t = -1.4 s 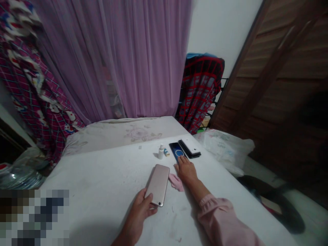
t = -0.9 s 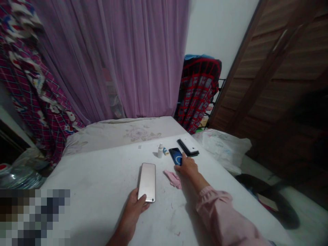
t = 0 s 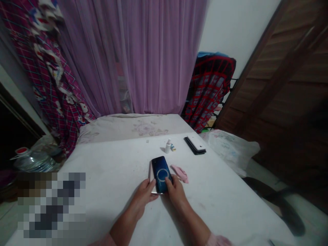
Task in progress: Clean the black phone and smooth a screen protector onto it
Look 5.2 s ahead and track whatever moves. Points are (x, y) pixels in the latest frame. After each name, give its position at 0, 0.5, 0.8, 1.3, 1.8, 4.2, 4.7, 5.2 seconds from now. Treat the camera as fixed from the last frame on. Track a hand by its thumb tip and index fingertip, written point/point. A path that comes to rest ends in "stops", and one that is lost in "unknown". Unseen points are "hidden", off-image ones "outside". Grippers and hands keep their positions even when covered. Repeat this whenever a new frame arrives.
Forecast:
rose gold phone: (153, 179) (146, 167) (115, 160) (109, 161) (126, 164) (127, 172) stops
blue phone with a ring on its back: (162, 174) (138, 169) (108, 160) (116, 162) (131, 168) (115, 160) stops
white phone: (197, 143) (197, 143) (197, 143) (193, 141) (195, 142) (99, 158) (95, 158) (91, 158)
dark navy phone: hidden hidden hidden hidden hidden (100, 170) (99, 164) (98, 160)
black phone: (193, 148) (193, 148) (193, 148) (193, 148) (193, 148) (192, 147) (192, 148) (190, 159)
left hand: (157, 177)/(156, 180) (141, 173)/(141, 171) (113, 164)/(112, 162) (117, 166)/(115, 163) (129, 170)/(126, 167) (106, 151)/(104, 153) unknown
right hand: (166, 176)/(164, 177) (157, 179)/(157, 186) (179, 171)/(177, 170) (190, 148)/(198, 138) (192, 148)/(198, 140) (197, 157)/(197, 152) (189, 153)/(198, 152) (194, 166)/(194, 158)

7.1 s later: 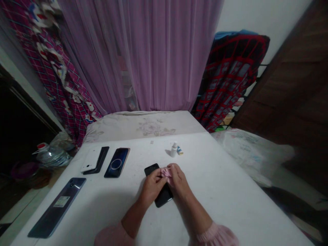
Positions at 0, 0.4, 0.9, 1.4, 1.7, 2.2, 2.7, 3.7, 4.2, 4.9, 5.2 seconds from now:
pink cleaning cloth: (166, 174) (154, 168) (153, 161) (160, 154) (160, 153) (151, 159) (148, 167) (161, 178) (172, 175) (184, 171) (183, 171)
small white spray bottle: (174, 150) (174, 150) (176, 154) (172, 155) (172, 155) (180, 151) (189, 145) (188, 147) stops
small blue and white packet: (180, 151) (180, 151) (180, 151) (180, 151) (180, 151) (180, 151) (180, 151) (180, 151) (180, 151) (162, 142) (129, 138)
left hand: (166, 176)/(165, 171) (150, 163)/(147, 165) (151, 154)/(151, 156) (157, 149)/(158, 149) (156, 148)/(157, 148) (149, 153)/(149, 153) (145, 160)/(146, 158) (165, 169)/(164, 167) (172, 172)/(164, 161) (160, 144)/(159, 141) (130, 142)/(127, 140)

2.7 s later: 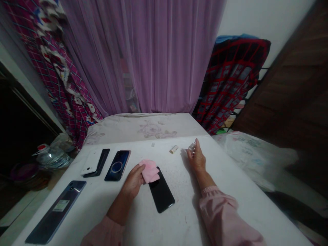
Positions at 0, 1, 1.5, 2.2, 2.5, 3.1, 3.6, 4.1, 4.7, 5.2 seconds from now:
pink cleaning cloth: (150, 171) (164, 183) (176, 180) (186, 174) (185, 175) (185, 175) (182, 175) (184, 175) (177, 181) (170, 186)
small blue and white packet: (174, 149) (174, 149) (174, 149) (163, 145) (130, 141) (116, 148) (123, 143) (179, 129) hidden hidden
left hand: (147, 164)/(148, 161) (167, 174)/(166, 172) (174, 177)/(166, 165) (162, 147)/(160, 145) (131, 144)/(128, 143) (113, 149)/(110, 150) (122, 145)/(121, 146) (170, 139)/(168, 131) (175, 177)/(172, 171) (158, 178)/(157, 175)
right hand: (186, 150)/(195, 141) (170, 185)/(165, 174) (180, 177)/(176, 174) (189, 168)/(185, 167) (187, 168)/(184, 168) (185, 169)/(184, 169) (184, 169)/(182, 170) (184, 168)/(182, 170) (179, 174)/(177, 174) (172, 180)/(170, 179)

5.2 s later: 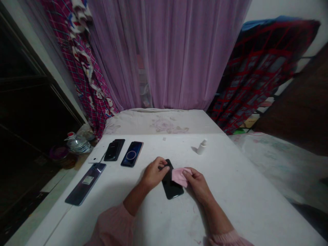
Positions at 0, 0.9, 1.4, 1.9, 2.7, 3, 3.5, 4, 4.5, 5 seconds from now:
white phone: (98, 153) (100, 150) (101, 148) (106, 147) (114, 146) stops
pink cleaning cloth: (180, 176) (184, 174) (183, 175) (184, 175) (182, 174) (184, 172) (191, 169) (174, 169) (171, 180) (170, 177)
left hand: (169, 168)/(168, 165) (105, 157)/(97, 156) (102, 150)/(99, 148) unknown
right hand: (183, 171)/(180, 171) (186, 169)/(183, 168) (185, 169)/(182, 169) (185, 170)/(182, 169) (186, 170)/(183, 168) (187, 168)/(185, 167) (191, 170)/(189, 165) (175, 177)/(172, 170) (172, 183)/(167, 180) (171, 178)/(167, 177)

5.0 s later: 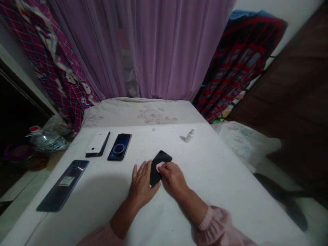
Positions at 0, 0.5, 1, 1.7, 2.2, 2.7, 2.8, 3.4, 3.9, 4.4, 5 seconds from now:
black phone: (159, 168) (159, 164) (156, 163) (157, 163) (156, 164) (156, 165) (158, 165) (160, 164) (168, 164) (171, 170) (171, 168)
pink cleaning cloth: (160, 167) (171, 153) (159, 158) (163, 149) (166, 150) (165, 152) (168, 152) (175, 153) (179, 153) (185, 155) (181, 159)
left hand: (154, 182)/(152, 161) (155, 181)/(159, 170) (155, 180)/(161, 173) (155, 179)/(162, 173) (148, 173)/(144, 161) (148, 175)/(144, 159) (149, 175)/(145, 159) (149, 174)/(146, 161) (152, 174)/(157, 167) (162, 186)/(170, 180) (163, 183)/(169, 177)
right hand: (162, 168)/(158, 168) (172, 154)/(169, 151) (160, 160)/(156, 158) (163, 150)/(161, 150) (166, 151)/(163, 151) (165, 154)/(162, 153) (167, 153)/(165, 153) (176, 152)/(173, 151) (183, 151)/(179, 150) (188, 153)/(186, 151) (181, 164)/(177, 159)

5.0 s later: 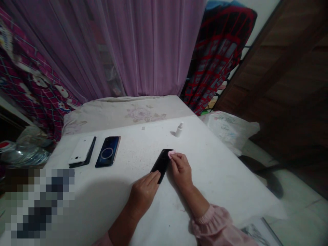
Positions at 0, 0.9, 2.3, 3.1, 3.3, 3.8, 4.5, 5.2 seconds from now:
black phone: (162, 165) (159, 161) (146, 159) (150, 162) (149, 163) stops
pink cleaning cloth: (172, 155) (159, 160) (166, 149) (165, 150) (160, 150) (158, 155) (148, 154) (155, 149)
left hand: (156, 181)/(162, 174) (151, 177)/(155, 168) (134, 165)/(134, 159) (141, 176)/(141, 162) stops
right hand: (173, 160)/(168, 155) (162, 163)/(156, 159) (167, 144)/(164, 144) (166, 147)/(164, 145) (160, 153)/(157, 151) (158, 155)/(155, 154) (150, 153)/(147, 153) (156, 149)/(153, 150)

